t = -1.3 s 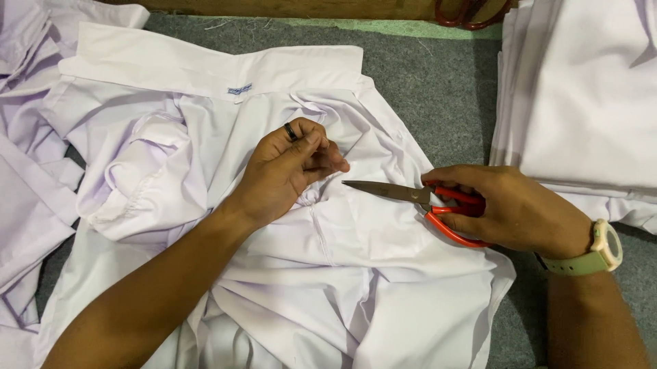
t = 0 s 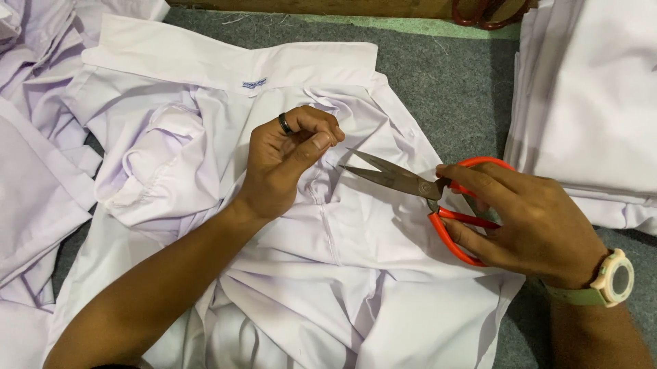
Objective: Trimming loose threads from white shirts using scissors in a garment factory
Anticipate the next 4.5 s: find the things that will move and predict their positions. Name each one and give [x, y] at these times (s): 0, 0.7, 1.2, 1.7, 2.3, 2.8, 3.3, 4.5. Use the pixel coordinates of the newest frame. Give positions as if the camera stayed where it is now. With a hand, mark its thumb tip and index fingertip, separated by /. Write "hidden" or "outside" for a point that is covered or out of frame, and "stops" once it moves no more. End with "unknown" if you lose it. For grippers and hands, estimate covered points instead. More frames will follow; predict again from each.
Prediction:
red-handled scissors: [429, 192] [420, 198] [418, 200] [420, 202] [419, 201] [421, 201] [419, 199] [450, 194]
left hand: [323, 136]/[330, 140] [329, 144]/[334, 147] [333, 146]/[334, 149] [334, 149]/[336, 151] [335, 149]/[337, 151] [335, 151]/[337, 154] [336, 151]/[338, 154] [337, 177]/[338, 183]
right hand: [443, 218]/[443, 175] [429, 221]/[435, 180] [428, 220]/[432, 182] [426, 220]/[434, 183] [427, 219]/[434, 184] [429, 215]/[437, 181] [430, 214]/[436, 180] [467, 226]/[458, 177]

